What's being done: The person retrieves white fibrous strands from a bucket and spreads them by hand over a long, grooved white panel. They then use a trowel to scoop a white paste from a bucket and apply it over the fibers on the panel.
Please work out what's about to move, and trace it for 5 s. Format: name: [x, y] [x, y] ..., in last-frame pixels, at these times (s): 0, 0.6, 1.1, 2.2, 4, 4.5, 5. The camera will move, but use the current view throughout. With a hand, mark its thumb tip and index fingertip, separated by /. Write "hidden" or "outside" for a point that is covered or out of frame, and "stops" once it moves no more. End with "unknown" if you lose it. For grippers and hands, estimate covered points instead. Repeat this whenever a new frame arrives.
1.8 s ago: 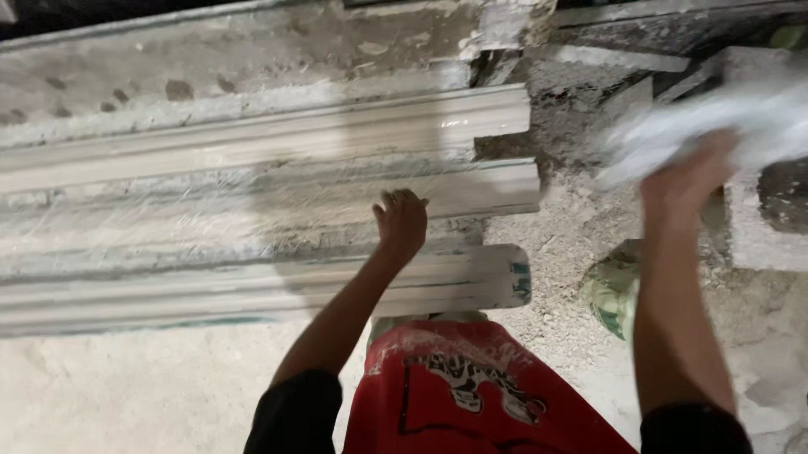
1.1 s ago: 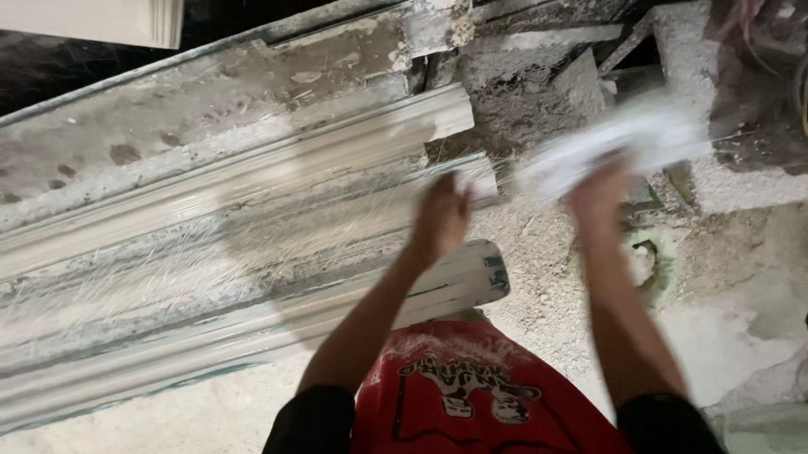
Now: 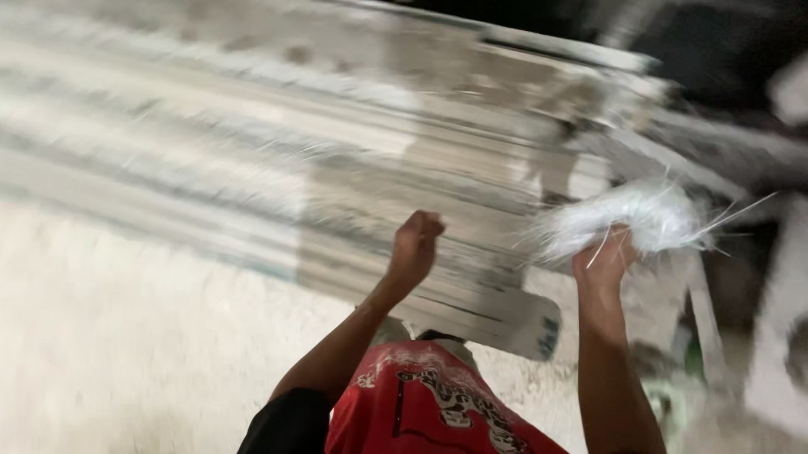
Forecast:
bundle of white fiber strands: [621, 217] [265, 216] [63, 251] outside outside [54, 11] [89, 27]
left hand: [433, 220]/[437, 225] [114, 290]/[150, 264] outside/[2, 289] outside outside outside outside
right hand: [625, 215]/[620, 205] [272, 215]/[274, 205] [121, 250]/[121, 238] outside outside [33, 21]/[74, 20] [74, 30]/[104, 32]

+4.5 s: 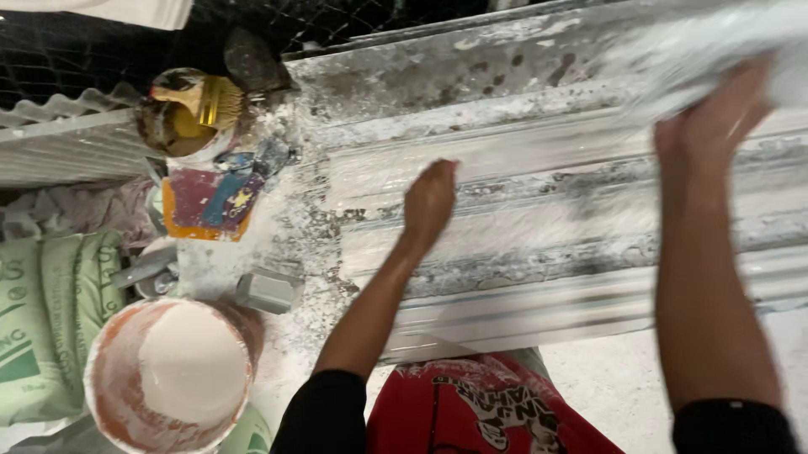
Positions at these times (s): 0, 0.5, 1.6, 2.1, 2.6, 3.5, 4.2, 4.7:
bundle of white fiber strands: [720, 53] [673, 66] [703, 74] [723, 98] [804, 93] outside outside outside
left hand: [448, 175]/[444, 175] [505, 166]/[504, 170] [608, 163]/[605, 156] [655, 161]/[653, 166] [713, 153]/[703, 150] [801, 113]/[781, 116] [795, 106]/[770, 113] outside
right hand: [740, 76]/[717, 59] [698, 75]/[657, 68] [754, 76]/[716, 73] [790, 107]/[735, 97] [793, 113]/[795, 91] outside outside outside

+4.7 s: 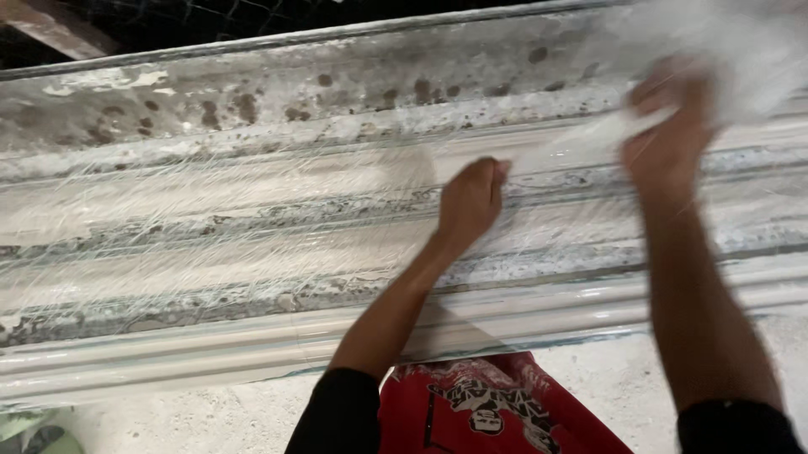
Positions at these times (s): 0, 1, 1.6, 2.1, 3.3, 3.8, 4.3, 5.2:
bundle of white fiber strands: [701, 61] [766, 53] [675, 98] outside outside outside outside outside
left hand: [506, 165]/[503, 175] [544, 152]/[529, 160] [485, 150]/[467, 149] [583, 151]/[573, 158] [688, 154]/[678, 159] [752, 163]/[739, 159] [629, 134]/[604, 143] [772, 133]/[747, 115]
right hand: [698, 88]/[656, 88] outside/[797, 47] [697, 110]/[669, 123] outside outside outside outside outside

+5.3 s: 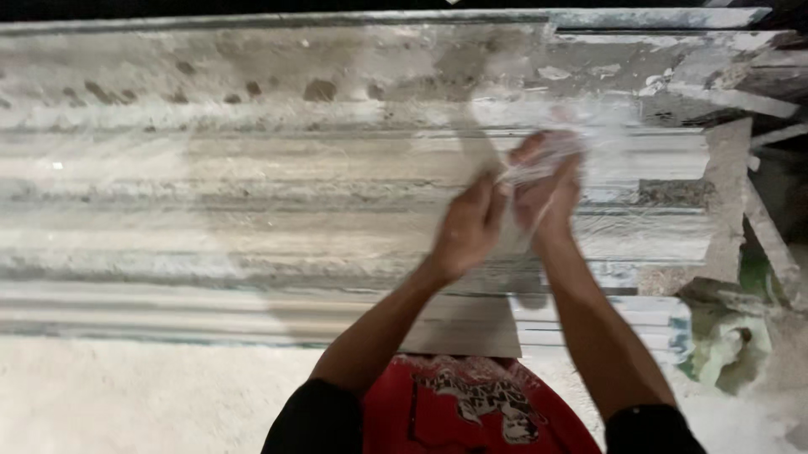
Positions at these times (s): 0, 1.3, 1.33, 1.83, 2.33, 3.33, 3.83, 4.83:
bundle of white fiber strands: [562, 154] [760, 95] [805, 80] outside hidden hidden hidden hidden
left hand: [484, 186]/[474, 169] [557, 155]/[553, 155] [560, 152]/[556, 152] [499, 160]/[488, 130] [486, 133]/[487, 121] outside outside outside
right hand: [590, 138]/[569, 128] outside outside outside/[805, 117] outside outside outside outside

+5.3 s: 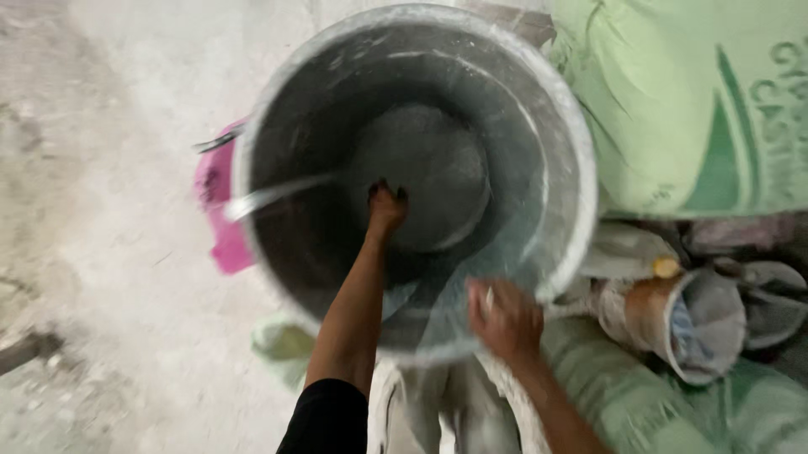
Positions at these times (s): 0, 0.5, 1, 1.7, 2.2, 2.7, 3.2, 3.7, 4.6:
bundle of white fiber strands: hidden hidden [416, 219] outside outside outside outside outside outside
left hand: [411, 188]/[380, 174] [416, 187]/[411, 172] [431, 211]/[444, 186] outside outside outside outside outside outside
right hand: [477, 294]/[479, 284] [486, 337]/[481, 328] [447, 282]/[455, 235] outside outside outside outside outside outside

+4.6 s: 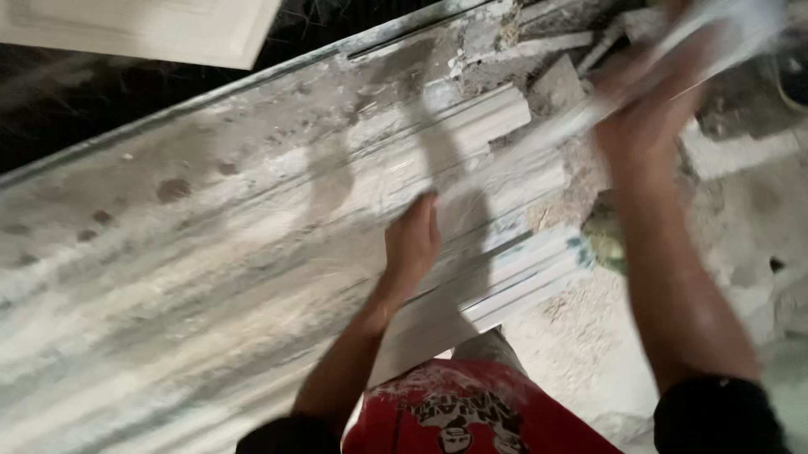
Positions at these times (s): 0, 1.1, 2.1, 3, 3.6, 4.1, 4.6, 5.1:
bundle of white fiber strands: [675, 57] [645, 43] [681, 35] [608, 39] [541, 75] [127, 420] outside outside
left hand: [433, 208]/[435, 194] [508, 124]/[497, 127] [464, 123]/[442, 107] [354, 163]/[352, 162] [203, 231]/[175, 226] outside outside outside
right hand: [717, 38]/[666, 25] [680, 28]/[641, 21] [706, 15]/[675, 4] outside/[663, 8] [587, 17]/[561, 41] [124, 412]/[100, 416] outside outside

